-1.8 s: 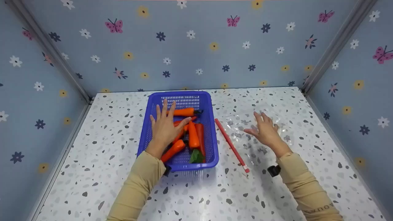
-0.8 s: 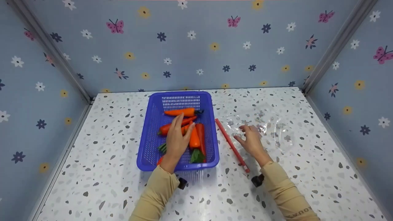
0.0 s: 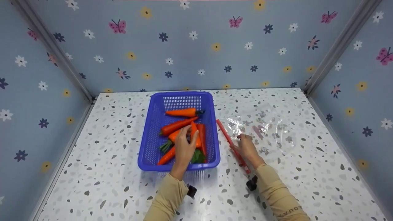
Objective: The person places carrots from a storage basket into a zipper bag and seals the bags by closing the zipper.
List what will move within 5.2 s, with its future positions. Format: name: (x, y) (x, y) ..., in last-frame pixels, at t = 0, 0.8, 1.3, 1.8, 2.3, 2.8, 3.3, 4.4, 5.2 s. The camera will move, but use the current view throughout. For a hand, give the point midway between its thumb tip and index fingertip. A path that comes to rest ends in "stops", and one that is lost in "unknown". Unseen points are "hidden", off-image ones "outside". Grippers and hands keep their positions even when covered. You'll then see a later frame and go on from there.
clear zipper bag with red seal: (255, 135) (255, 135) (255, 135) (254, 135) (251, 137) (244, 136) (236, 137) stops
left hand: (191, 125) (194, 130) (199, 132) (209, 131) (221, 134) (226, 133) (218, 135) (215, 136) (195, 131)
right hand: (229, 139) (231, 141) (233, 141) (234, 140) (233, 142) (230, 140) (236, 134) (252, 128) (250, 128)

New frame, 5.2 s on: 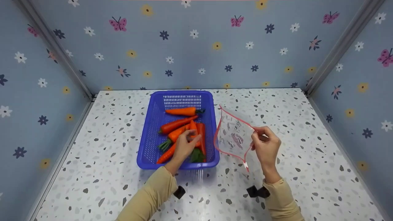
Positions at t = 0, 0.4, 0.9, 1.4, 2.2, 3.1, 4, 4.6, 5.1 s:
orange carrot with green leaves: (194, 134) (194, 134) (194, 134) (194, 135) (195, 135) (194, 125) (213, 144) (222, 145) (228, 139)
left hand: (194, 130) (189, 132) (189, 137) (189, 139) (193, 142) (191, 134) (205, 154) (211, 150) (219, 141)

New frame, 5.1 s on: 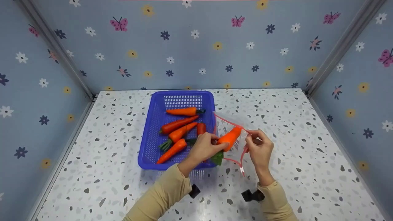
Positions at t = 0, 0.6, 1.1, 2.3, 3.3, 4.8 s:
orange carrot with green leaves: (230, 139) (233, 147) (237, 143) (240, 142) stops
long red-orange carrot: (177, 125) (177, 125) (177, 125) (177, 125) (180, 123) (179, 117)
left hand: (220, 141) (227, 128) (225, 124) (187, 104) (173, 117) (168, 116)

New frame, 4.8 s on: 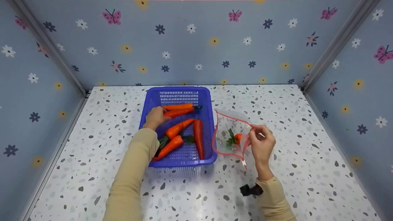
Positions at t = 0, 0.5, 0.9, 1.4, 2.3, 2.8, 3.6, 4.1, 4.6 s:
clear zipper bag with red seal: (234, 136) (232, 136) (232, 135) (232, 135) (233, 135) (232, 136) (234, 132) stops
long red-orange carrot: (175, 114) (176, 110) (183, 113) (191, 120) (213, 142) (219, 136) (231, 130) (237, 141) (236, 140)
left hand: (164, 112) (166, 111) (172, 112) (178, 122) (201, 142) (211, 136) (226, 127) (233, 123) (221, 124)
right hand: (247, 125) (245, 125) (245, 125) (244, 124) (244, 124) (244, 123) (244, 119) (249, 117) (252, 117)

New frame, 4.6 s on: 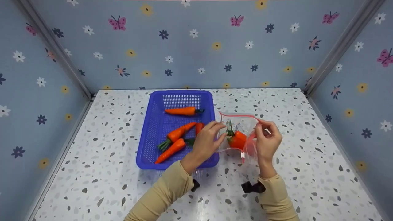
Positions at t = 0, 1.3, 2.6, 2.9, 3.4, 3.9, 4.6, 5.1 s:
orange carrot with green leaves: (172, 150) (172, 150) (175, 147) (176, 144) (179, 139) (187, 136) (207, 141) (219, 141)
left hand: (222, 127) (180, 134) (175, 141) (176, 139) (178, 133) (186, 131) (206, 136) (217, 137)

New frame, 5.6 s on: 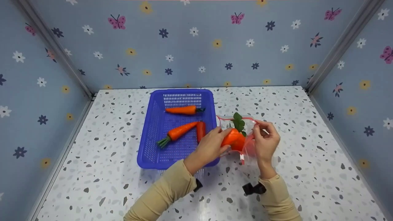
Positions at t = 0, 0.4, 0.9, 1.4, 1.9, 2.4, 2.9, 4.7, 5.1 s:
long red-orange carrot: (239, 146) hidden hidden hidden (248, 148) stops
orange carrot with green leaves: (229, 139) (235, 137) (236, 141) (232, 146) stops
left hand: (227, 134) (232, 134) (234, 131) (228, 124) (212, 107) (200, 109) (196, 116) (198, 122) (198, 113)

